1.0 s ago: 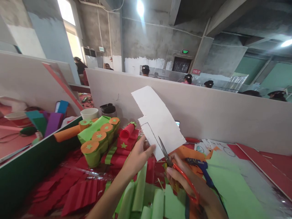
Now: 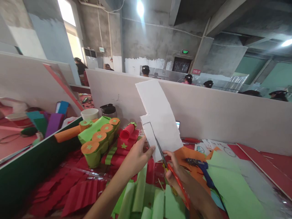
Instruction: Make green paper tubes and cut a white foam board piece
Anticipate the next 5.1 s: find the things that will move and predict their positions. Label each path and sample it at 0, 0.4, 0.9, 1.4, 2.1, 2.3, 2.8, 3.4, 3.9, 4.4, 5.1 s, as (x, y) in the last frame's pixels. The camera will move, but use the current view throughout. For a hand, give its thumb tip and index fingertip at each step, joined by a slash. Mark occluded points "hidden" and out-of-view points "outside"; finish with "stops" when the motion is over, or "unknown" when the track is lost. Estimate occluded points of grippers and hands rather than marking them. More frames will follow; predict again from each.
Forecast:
large white foam board: (159, 119) (159, 120) (160, 119) (157, 123) (159, 123) (159, 124) (161, 125) (159, 126) (160, 129) (160, 126) (163, 126)
left hand: (157, 147)/(158, 140) (155, 146)/(157, 140) (156, 145)/(156, 139) (151, 138)/(150, 143) (153, 140)/(152, 145) (152, 140)/(151, 147) (156, 142)/(154, 147) (152, 139)/(153, 136) (154, 142)/(155, 144) (155, 143)/(155, 146) (155, 143)/(157, 144)
right hand: (165, 168)/(164, 154) (160, 168)/(160, 153) (158, 166)/(159, 152) (159, 166)/(159, 155) (156, 167)/(158, 156) (157, 167)/(159, 156) (158, 164)/(161, 160) (157, 166)/(160, 162) (160, 166)/(162, 165) (157, 168)/(160, 164) (157, 167)/(158, 161)

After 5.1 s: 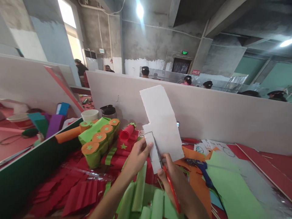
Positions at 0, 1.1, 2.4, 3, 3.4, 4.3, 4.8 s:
large white foam board: (162, 127) (162, 132) (158, 129) (155, 131) (161, 132) (164, 135) (166, 138)
red-handled scissors: (165, 170) (163, 171) (159, 171) (159, 172) (161, 172) stops
left hand: (154, 143)/(156, 144) (153, 143)/(154, 146) (146, 136)/(148, 142) (145, 136)/(149, 139) (150, 139)/(151, 145) (152, 140)/(153, 146) (154, 141)/(155, 149)
right hand: (156, 167)/(157, 161) (156, 165)/(158, 162) (150, 173)/(155, 164) (153, 174)/(153, 165) (154, 170)/(154, 164) (154, 168)/(152, 164) (156, 166)/(154, 165)

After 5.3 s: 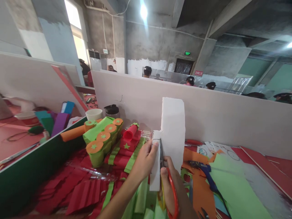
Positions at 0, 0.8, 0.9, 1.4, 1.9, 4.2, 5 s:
large white foam board: (172, 140) (170, 142) (170, 142) (166, 142) (168, 140) (136, 127) (138, 131)
red-handled scissors: (166, 174) (168, 172) (168, 171) (180, 174) (185, 177) (184, 173) (175, 169)
left hand: (159, 142)/(162, 149) (160, 143)/(161, 152) (160, 143)/(161, 150) (156, 141)/(153, 148) (160, 145)/(157, 151) (155, 139)/(152, 138) (158, 141)/(159, 143)
right hand: (162, 165)/(158, 165) (161, 163)/(158, 166) (162, 162)/(158, 165) (172, 175)/(169, 172) (179, 175)/(174, 172) (181, 173)/(170, 164) (168, 167)/(162, 162)

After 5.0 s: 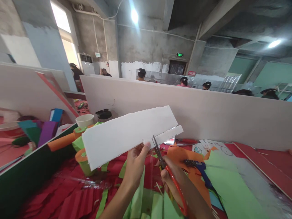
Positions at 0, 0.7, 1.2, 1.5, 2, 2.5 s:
large white foam board: (130, 134) (130, 134) (131, 134) (134, 135) (136, 132) (119, 125)
red-handled scissors: (167, 170) (166, 170) (165, 170) (165, 170) (165, 170) (171, 183)
left hand: (150, 143)/(152, 145) (151, 143)/(152, 144) (149, 141)/(152, 142) (151, 143)/(152, 147) (152, 143)/(154, 150) (135, 136)/(135, 134)
right hand: (160, 169)/(156, 164) (158, 168)/(156, 167) (155, 169)/(156, 169) (157, 167)/(156, 170) (156, 169)/(157, 168) (167, 186)/(168, 185)

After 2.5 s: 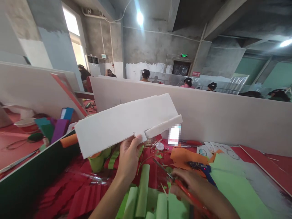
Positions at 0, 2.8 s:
large white foam board: (127, 125) (171, 128)
red-handled scissors: (177, 182) (178, 211)
left hand: (141, 135)/(141, 134) (166, 146)/(162, 148)
right hand: (173, 186)/(173, 185) (179, 160)/(179, 162)

